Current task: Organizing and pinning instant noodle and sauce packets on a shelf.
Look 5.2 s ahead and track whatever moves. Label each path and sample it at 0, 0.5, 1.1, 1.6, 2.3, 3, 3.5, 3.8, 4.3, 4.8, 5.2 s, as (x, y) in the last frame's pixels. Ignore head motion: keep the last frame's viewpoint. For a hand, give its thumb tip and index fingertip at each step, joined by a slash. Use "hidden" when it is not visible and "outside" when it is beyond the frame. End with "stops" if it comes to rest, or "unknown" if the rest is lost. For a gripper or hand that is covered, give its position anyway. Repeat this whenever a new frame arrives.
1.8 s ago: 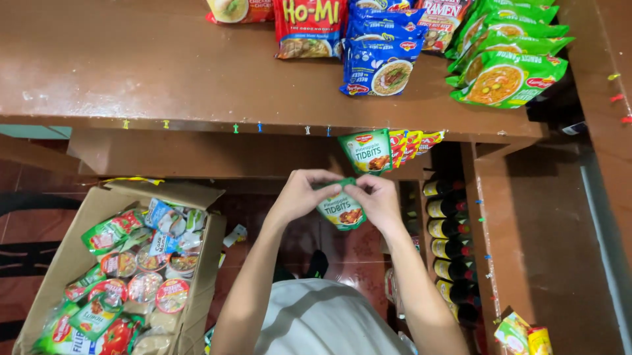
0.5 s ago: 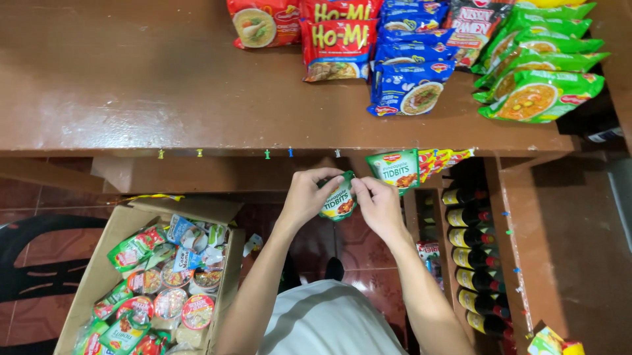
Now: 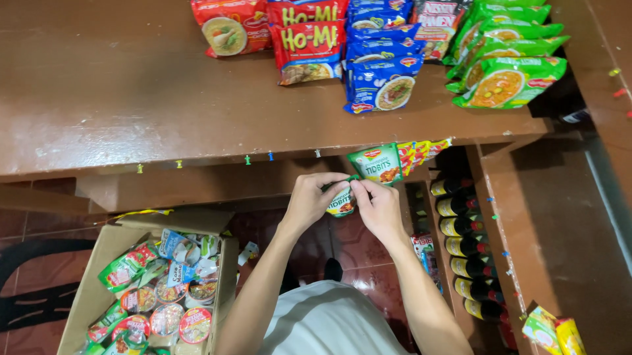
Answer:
green pineapple tidbits pouch: (341, 199) (359, 181) (360, 177) (360, 177) (362, 177) (361, 176) (362, 178) (370, 176) (369, 176) (370, 180) (369, 184)
left hand: (346, 185)/(345, 175) (366, 170)/(369, 161) (366, 156)/(369, 149) (367, 154)/(368, 147) (366, 153)/(351, 149) (364, 151)/(345, 152) (366, 153)/(346, 153) (367, 151)/(347, 150) (377, 165)/(359, 130) (387, 160)/(374, 133) (385, 157)/(375, 138)
right hand: (354, 183)/(355, 191) (372, 166)/(376, 168) (374, 153)/(378, 160) (374, 152)/(378, 157) (375, 149)/(376, 152) (377, 144)/(376, 155) (376, 158)/(377, 154) (387, 157)/(397, 135) (382, 157)/(386, 133) (386, 155)/(384, 134) (388, 158)/(382, 138)

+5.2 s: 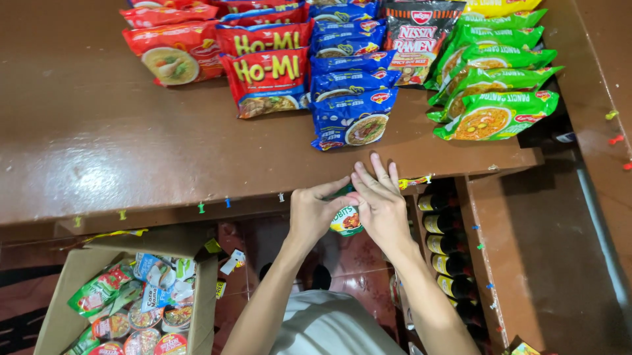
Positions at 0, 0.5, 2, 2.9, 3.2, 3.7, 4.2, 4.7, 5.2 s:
green pineapple tidbits pouch: (346, 214) (347, 168) (351, 242) (207, 294) stops
green pineapple tidbits pouch: hidden hidden hidden outside outside outside outside (126, 353) (166, 313)
left hand: (356, 199)/(346, 176) (356, 197)/(346, 176) (347, 218)/(329, 198) (198, 306)/(196, 296) outside outside outside outside outside/(108, 336)
right hand: (362, 197)/(354, 175) (360, 191)/(353, 172) (361, 220)/(366, 216) (225, 298)/(239, 310) (159, 350)/(172, 349) outside outside outside (117, 324)/(123, 320)

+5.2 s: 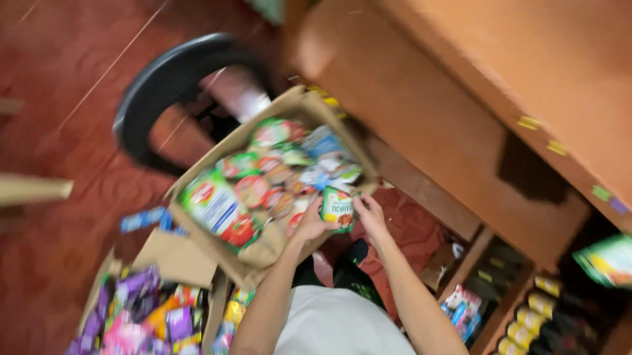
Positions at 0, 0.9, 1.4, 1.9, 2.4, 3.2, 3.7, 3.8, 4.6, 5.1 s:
green pineapple tidbits pouch: (338, 208) (489, 271) (517, 258) (516, 235) (529, 254) (574, 274) (576, 271) (577, 272) (577, 280) (578, 272)
clear white push pin: outside outside outside (608, 235) (589, 267) hidden hidden hidden hidden hidden
left hand: (340, 226)/(334, 196) (550, 284)/(546, 279) (591, 280)/(580, 272) (591, 248)/(590, 234) (603, 275)/(610, 268) outside outside outside outside (619, 283)/(605, 267)
right hand: (355, 198)/(352, 196) (575, 277)/(571, 269) (624, 260)/(604, 256) outside/(617, 249) (606, 278)/(588, 284) outside outside outside outside (631, 313)/(622, 313)

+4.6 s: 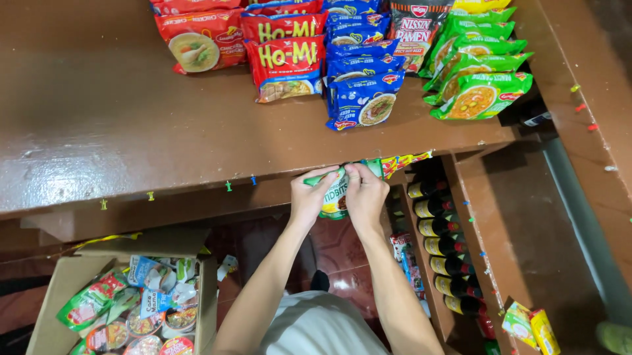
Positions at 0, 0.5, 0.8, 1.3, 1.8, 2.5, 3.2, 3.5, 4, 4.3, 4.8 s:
green pineapple tidbits pouch: (334, 194) (334, 187) (333, 183) (331, 182) (316, 201) stops
green Original tomato sauce pouch: (77, 354) (77, 354) (77, 354) (77, 354) (77, 354) (77, 354) (77, 354) (77, 354) (77, 354) (77, 354) outside
left hand: (333, 176)/(335, 168) (331, 185)/(321, 180) (340, 198)/(323, 185) (340, 198)/(323, 181) (325, 221)/(315, 204) (178, 278)/(201, 283) outside outside outside outside outside
right hand: (349, 165)/(350, 164) (362, 189)/(364, 192) (350, 198)/(355, 192) (347, 199)/(356, 192) (347, 220)/(349, 222) (264, 257)/(264, 262) (149, 338)/(158, 338) outside outside outside outside

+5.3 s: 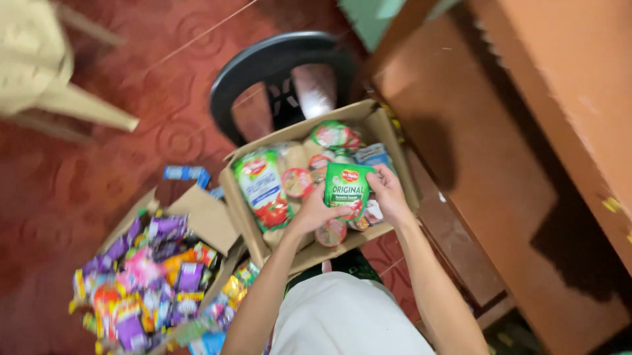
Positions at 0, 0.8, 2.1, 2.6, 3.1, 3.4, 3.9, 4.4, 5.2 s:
green Original tomato sauce pouch: (348, 190) (463, 291) outside outside outside (541, 346) (527, 321) (536, 314) (547, 335)
left hand: (350, 210)/(343, 182) (482, 276)/(491, 305) outside/(533, 353) outside (573, 341)/outside (568, 320)/outside (558, 326)/(553, 316) (569, 312)/(567, 304) (588, 342)/(581, 331)
right hand: (368, 173)/(365, 175) (511, 306)/(503, 305) outside outside outside outside (587, 335)/(586, 334) outside/(623, 319) outside

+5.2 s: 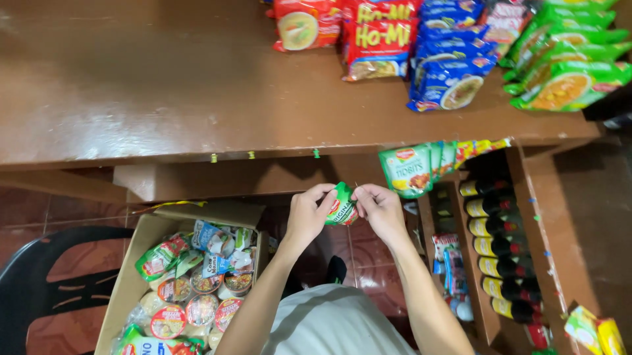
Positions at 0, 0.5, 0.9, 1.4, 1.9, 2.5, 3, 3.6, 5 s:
green Original tomato sauce pouch: (341, 205) (379, 206) (386, 206) (385, 206) (382, 210) (380, 212) (379, 207) (388, 190) (400, 183)
blue push pin: (355, 189) hidden hidden hidden hidden hidden hidden (413, 165) (413, 148)
left hand: (335, 193)/(333, 188) (379, 198)/(378, 191) (385, 202)/(389, 194) (384, 200)/(385, 190) (382, 200)/(383, 193) (380, 195)/(383, 190) (377, 192)/(380, 188) (402, 164)/(399, 158) (406, 147)/(399, 146)
right hand: (358, 190)/(354, 200) (391, 200)/(384, 210) (395, 202)/(390, 212) (395, 200)/(390, 213) (393, 201)/(388, 213) (390, 199)/(386, 211) (387, 199)/(386, 209) (407, 171)/(406, 176) (409, 152)/(408, 152)

